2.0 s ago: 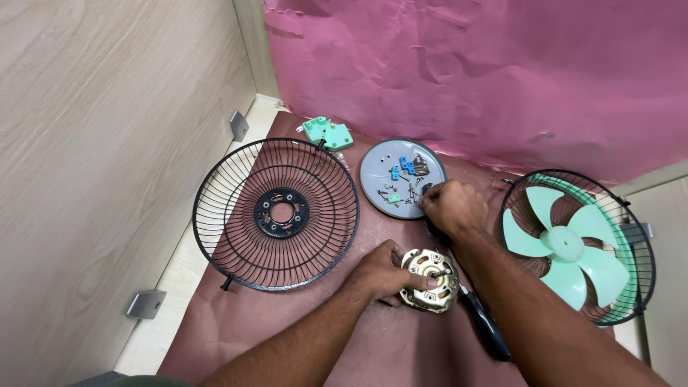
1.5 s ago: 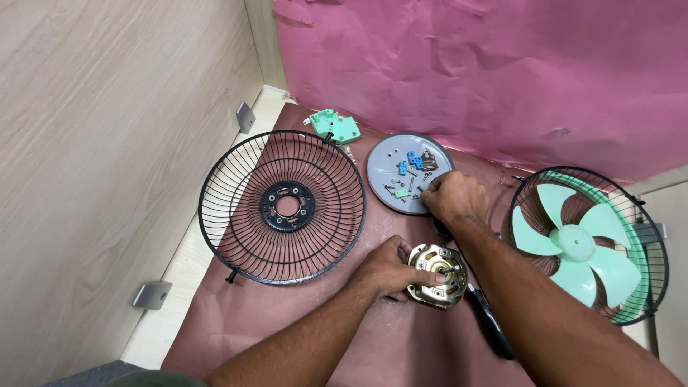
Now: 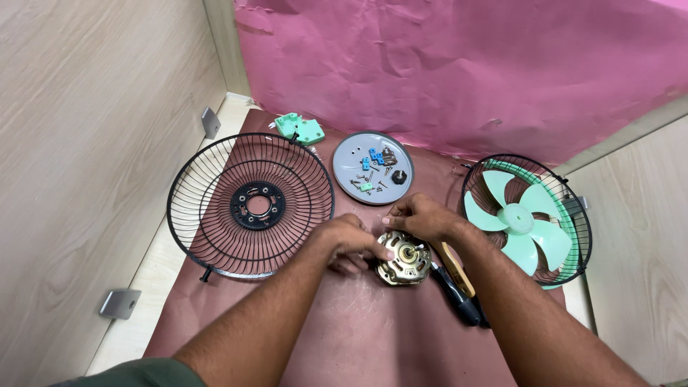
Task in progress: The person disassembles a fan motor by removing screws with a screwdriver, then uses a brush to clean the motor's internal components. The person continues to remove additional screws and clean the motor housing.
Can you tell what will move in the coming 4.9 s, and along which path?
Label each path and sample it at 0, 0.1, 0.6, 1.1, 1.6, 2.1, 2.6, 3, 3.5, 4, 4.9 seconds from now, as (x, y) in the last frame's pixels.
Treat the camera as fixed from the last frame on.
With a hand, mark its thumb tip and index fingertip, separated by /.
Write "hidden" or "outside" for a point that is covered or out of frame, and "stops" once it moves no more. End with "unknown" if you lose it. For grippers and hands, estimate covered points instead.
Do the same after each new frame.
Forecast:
black-handled screwdriver: (450, 289) (450, 289) (450, 289) (450, 289) (446, 281) (461, 230) (455, 243) (455, 246) (458, 250) (458, 251) (430, 218)
small metal screw: (386, 226) (390, 227) (406, 219) (457, 265) hidden hidden hidden hidden hidden hidden hidden
left hand: (389, 257)/(368, 249) (376, 236)/(363, 227) (353, 176)/(353, 170) (351, 178)/(353, 175) (383, 214)/(382, 216) (367, 239)/(367, 239) (364, 241)/(368, 246) (366, 241)/(372, 246) (367, 239)/(367, 244) (370, 238)/(372, 242) (367, 242)/(364, 249)
right hand: (384, 221)/(390, 227) (388, 219)/(394, 225) (410, 218)/(413, 220) (452, 278)/(454, 265) (446, 299)/(458, 284) (464, 247)/(470, 235) (455, 257)/(468, 246) (457, 262)/(470, 252) (460, 266)/(472, 256) (461, 268)/(474, 257) (443, 235)/(448, 214)

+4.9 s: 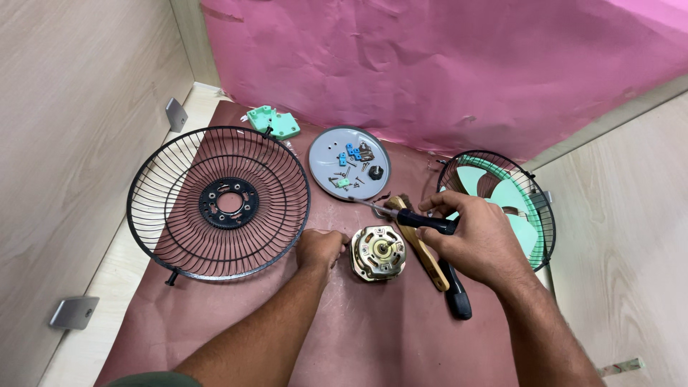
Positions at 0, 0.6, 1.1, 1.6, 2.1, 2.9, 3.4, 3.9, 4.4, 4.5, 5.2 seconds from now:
black-handled screwdriver: (411, 218) (424, 222) (429, 273) (428, 294) stops
left hand: (344, 240)/(342, 247) (360, 232)/(351, 243) (383, 252)/(369, 244) (373, 255)/(363, 250) (380, 257)/(375, 249) (381, 259)/(372, 241) (381, 259)/(374, 240) (383, 258)/(371, 235) (384, 258)/(370, 235) (385, 258)/(367, 235) (381, 252)/(361, 235)
right hand: (423, 234)/(426, 213) (437, 237)/(442, 218) (436, 290)/(441, 281) (399, 236)/(399, 228) (392, 232)/(397, 227) (382, 228)/(369, 230) (375, 230)/(362, 223) (370, 231)/(358, 226) (374, 231)/(361, 225) (373, 232)/(360, 225) (375, 223)/(365, 226)

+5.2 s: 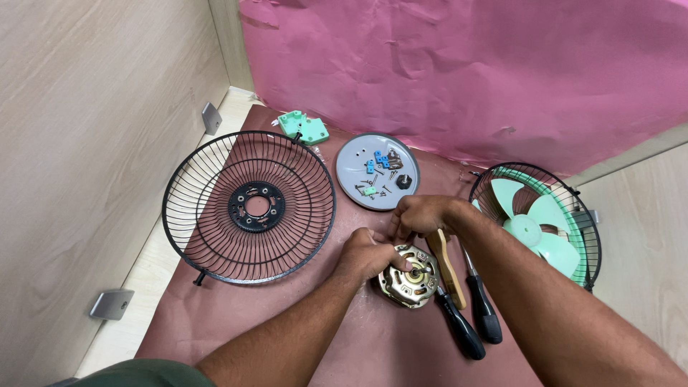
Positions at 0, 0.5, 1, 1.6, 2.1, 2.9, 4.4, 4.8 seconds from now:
black-handled screwdriver: (454, 317) (454, 317) (454, 317) (469, 300) (541, 246) (460, 241) stops
left hand: (407, 266)/(387, 246) (404, 268)/(389, 251) (403, 267)/(375, 237) (408, 272)/(376, 238) (413, 274)/(382, 240) stops
right hand: (402, 235)/(392, 238) (398, 230)/(395, 233) (464, 271)/(453, 264) (464, 314)/(478, 296) (548, 242)/(611, 218) (454, 234)/(480, 185) (457, 217)/(475, 175) (467, 216)/(477, 177)

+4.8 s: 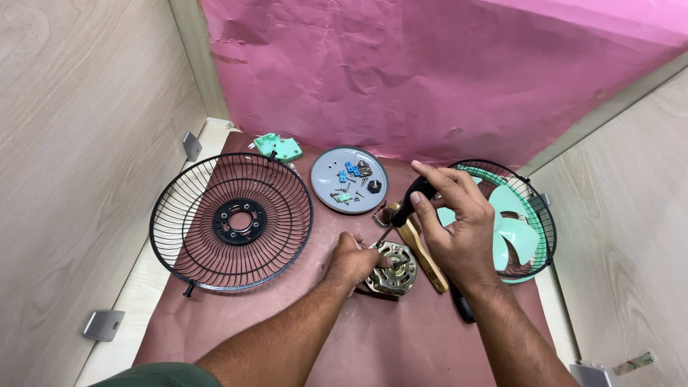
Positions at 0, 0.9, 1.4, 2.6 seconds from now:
black-handled screwdriver: (405, 211) (411, 213) (401, 219) (403, 228)
left hand: (389, 264)/(360, 240) (389, 267)/(360, 241) (386, 263)/(359, 246) (383, 265)/(350, 252)
right hand: (414, 195)/(416, 162) (425, 212)/(419, 169) (406, 215)/(401, 176) (403, 215)/(400, 183)

